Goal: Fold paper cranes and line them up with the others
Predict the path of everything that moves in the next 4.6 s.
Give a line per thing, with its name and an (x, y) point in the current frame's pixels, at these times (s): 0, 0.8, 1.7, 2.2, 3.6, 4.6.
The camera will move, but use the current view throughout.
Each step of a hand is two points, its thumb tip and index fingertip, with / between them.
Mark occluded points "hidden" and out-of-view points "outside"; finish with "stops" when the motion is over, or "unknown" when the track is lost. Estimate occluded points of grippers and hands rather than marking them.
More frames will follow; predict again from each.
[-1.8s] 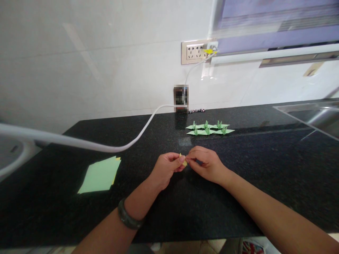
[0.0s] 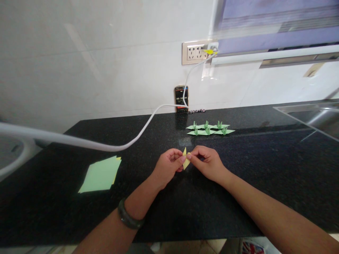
yellow paper crane: (185, 159) (186, 160) (186, 163) (188, 157) (188, 160) (192, 168)
left hand: (186, 158)/(185, 157) (187, 161)/(183, 150) (184, 158)/(188, 174) (183, 159)/(189, 169) (183, 164)/(190, 175) (185, 169)/(195, 186)
right hand: (189, 156)/(192, 161) (186, 160)/(189, 159) (188, 162)/(189, 168) (192, 156)/(192, 163) (192, 158)/(193, 171) (195, 163)/(196, 176)

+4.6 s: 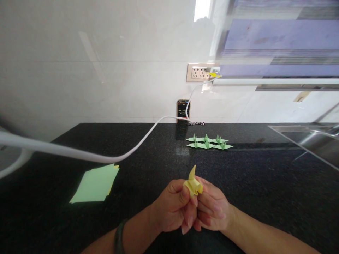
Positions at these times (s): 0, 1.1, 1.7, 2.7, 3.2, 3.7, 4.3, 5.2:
yellow paper crane: (193, 185) (192, 181) (187, 166) (185, 161) (185, 161) (177, 170) (182, 174) (223, 143)
left hand: (186, 186)/(196, 205) (186, 182)/(195, 197) (178, 164)/(179, 171) (176, 162)/(177, 167) (174, 160)/(172, 165) (171, 158)/(166, 166) (173, 160)/(173, 168) (174, 160)/(175, 166)
right hand: (196, 179)/(196, 194) (196, 176)/(194, 190) (195, 162)/(196, 171) (194, 161)/(194, 165) (195, 158)/(196, 165) (199, 156)/(200, 160) (189, 171)/(187, 171) (232, 139)/(233, 143)

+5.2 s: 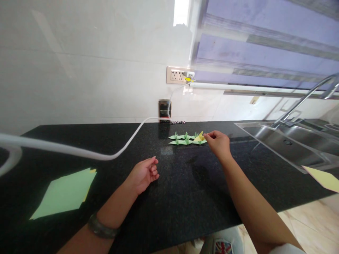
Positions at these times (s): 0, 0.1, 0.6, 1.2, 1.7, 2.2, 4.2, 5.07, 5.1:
yellow paper crane: (200, 138) (202, 141) (204, 146) stops
green paper sheet: (65, 193) (65, 193) (65, 193) (65, 193) (65, 193) (65, 193) (59, 195) (106, 161) (112, 161)
left hand: (156, 158)/(158, 163) (156, 158)/(157, 162) (156, 158)/(156, 161) (156, 158)/(156, 161) (156, 158)/(156, 161) (156, 158)/(156, 161) (69, 192)/(57, 186) (100, 162)/(97, 164) (110, 161)/(107, 164)
right hand: (206, 135)/(207, 138) (208, 137)/(209, 140) (207, 143)/(209, 146) (205, 145)/(206, 148) (205, 144)/(208, 146) (221, 137)/(220, 143) (196, 146)/(197, 145) (186, 156)/(183, 150) (184, 159)/(181, 149)

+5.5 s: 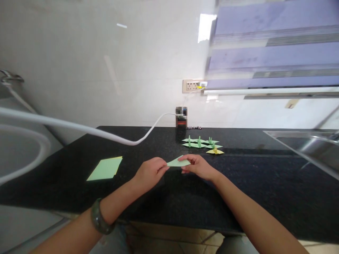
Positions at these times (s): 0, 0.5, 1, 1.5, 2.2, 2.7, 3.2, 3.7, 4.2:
green paper sheet: (179, 162) (177, 161) (177, 148) (179, 152) (178, 154) (179, 156) stops
left hand: (168, 167)/(168, 171) (166, 145)/(171, 149) (171, 145)/(174, 145) (180, 161)/(179, 149) (180, 160)/(183, 162) (179, 161)/(183, 164) (181, 163)/(184, 166) (182, 163)/(186, 165) (179, 160)/(180, 163)
right hand: (183, 169)/(179, 161) (185, 166)/(182, 161) (185, 157)/(183, 161) (185, 156)/(189, 163) (186, 154)/(187, 158) (185, 155)/(187, 153) (186, 155)/(187, 159) stops

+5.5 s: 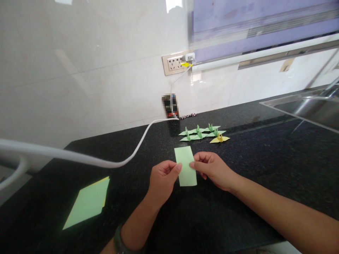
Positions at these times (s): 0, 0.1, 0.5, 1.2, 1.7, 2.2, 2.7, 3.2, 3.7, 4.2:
green paper sheet: (185, 167) (185, 166) (189, 166) (188, 173) (189, 166) (187, 171) (181, 168) (182, 162) (182, 171) (179, 168)
left hand: (181, 166)/(181, 171) (181, 165)/(181, 170) (186, 167)/(185, 172) (185, 172)/(188, 172) (170, 161)/(172, 158) (180, 167)/(181, 170) (171, 161)/(173, 164) (179, 166)/(181, 165) (182, 167)/(185, 166) (179, 165)/(184, 161)
right hand: (190, 163)/(194, 168) (191, 162)/(194, 166) (194, 157)/(194, 160) (192, 172)/(190, 174) (198, 164)/(196, 166) (196, 167)/(193, 170) (200, 152)/(200, 157) (189, 165)/(192, 169) (188, 167)/(192, 173) (191, 174)/(184, 173)

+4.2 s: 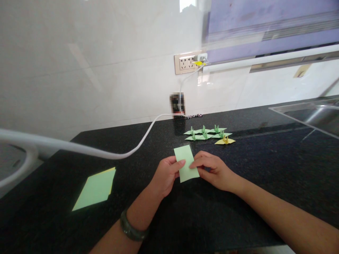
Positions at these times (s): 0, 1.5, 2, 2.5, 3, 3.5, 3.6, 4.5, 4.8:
green paper sheet: (186, 164) (191, 168) (191, 169) (192, 170) (193, 171) (193, 170) (192, 168) (194, 172) (193, 169)
left hand: (186, 161)/(191, 158) (192, 165)/(196, 164) (192, 166)/(196, 163) (193, 166)/(197, 163) (192, 165)/(194, 165) (188, 164)/(191, 167) (187, 162)/(189, 166) (192, 166)/(194, 171) (190, 164)/(192, 169)
right hand: (197, 170)/(191, 170) (194, 163)/(200, 168) (195, 162)/(194, 162) (196, 162)/(195, 164) (197, 163)/(197, 166) (199, 160)/(198, 163) (200, 161)/(199, 164) (197, 164)/(197, 168) (198, 164)/(201, 170)

